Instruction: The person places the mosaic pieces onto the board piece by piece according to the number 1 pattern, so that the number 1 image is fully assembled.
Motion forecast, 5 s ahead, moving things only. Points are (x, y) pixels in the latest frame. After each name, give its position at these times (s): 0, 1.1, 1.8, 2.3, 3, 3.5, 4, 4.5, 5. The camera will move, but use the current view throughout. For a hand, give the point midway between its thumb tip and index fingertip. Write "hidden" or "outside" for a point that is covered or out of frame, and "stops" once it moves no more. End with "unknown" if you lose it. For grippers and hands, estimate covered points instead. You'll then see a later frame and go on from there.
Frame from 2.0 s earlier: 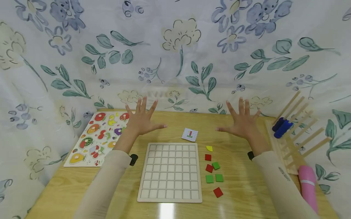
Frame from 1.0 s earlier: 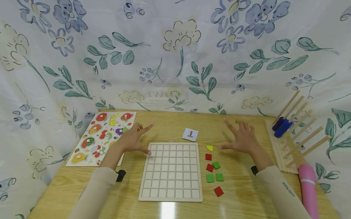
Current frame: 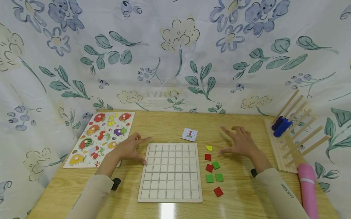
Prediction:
yellow quarter-circle mosaic piece: (209, 148) (209, 148) (209, 148) (209, 148) (211, 149) (205, 148) (193, 147) (187, 148) (181, 149)
right hand: (217, 139) (208, 144) (207, 147) (207, 147) (209, 149) (204, 150) (192, 149) (186, 150) (180, 151)

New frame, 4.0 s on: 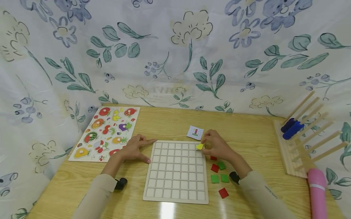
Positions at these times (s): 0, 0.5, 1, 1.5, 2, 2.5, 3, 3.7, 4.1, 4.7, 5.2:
yellow quarter-circle mosaic piece: (200, 147) (193, 147) (187, 148) (182, 149) (175, 151) (174, 150) (172, 151) stops
right hand: (198, 149) (192, 149) (186, 150) (180, 150) (173, 152) (172, 152) (170, 153) (169, 153) (170, 150) (191, 146) (203, 149)

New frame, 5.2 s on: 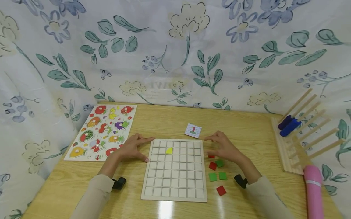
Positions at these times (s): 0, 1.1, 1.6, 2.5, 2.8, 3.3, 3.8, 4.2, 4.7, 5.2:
red square mosaic piece: (212, 156) (212, 156) (212, 156) (212, 153) (212, 153) (212, 152) (209, 150) (205, 147) (201, 145) (197, 146)
right hand: (201, 147) (208, 153) (208, 155) (209, 155) (209, 155) (209, 154) (207, 152) (202, 150) (198, 148) (193, 148)

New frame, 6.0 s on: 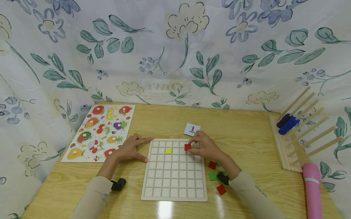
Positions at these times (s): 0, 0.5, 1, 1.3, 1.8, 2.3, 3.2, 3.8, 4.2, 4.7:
red square mosaic piece: (188, 147) (183, 148) (179, 148) (177, 148) stops
right hand: (185, 149) (180, 150) (176, 150) (174, 150) (173, 151) (173, 152) (184, 148) (192, 151) (197, 152) (201, 155)

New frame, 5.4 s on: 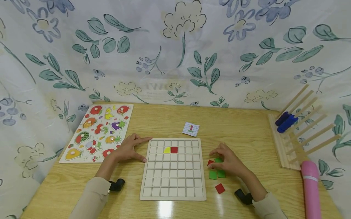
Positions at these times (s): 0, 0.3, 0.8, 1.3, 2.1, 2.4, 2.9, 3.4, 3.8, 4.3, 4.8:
red square mosaic piece: (211, 163) (211, 163) (211, 163) (211, 163) (209, 159) (206, 158) (200, 157) (195, 156) (191, 156) (188, 155) (185, 155)
right hand: (205, 162) (206, 163) (206, 165) (207, 165) (206, 162) (203, 160) (197, 159) (192, 159) (188, 158) (184, 158) (181, 157)

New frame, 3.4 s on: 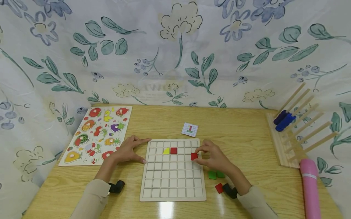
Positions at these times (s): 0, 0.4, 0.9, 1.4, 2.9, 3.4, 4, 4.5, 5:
red square mosaic piece: (194, 156) (190, 156) (187, 156) (184, 155) (176, 157) stops
right hand: (191, 159) (187, 159) (184, 158) (180, 157) (172, 159) (171, 159) (170, 159) (169, 158) (178, 157)

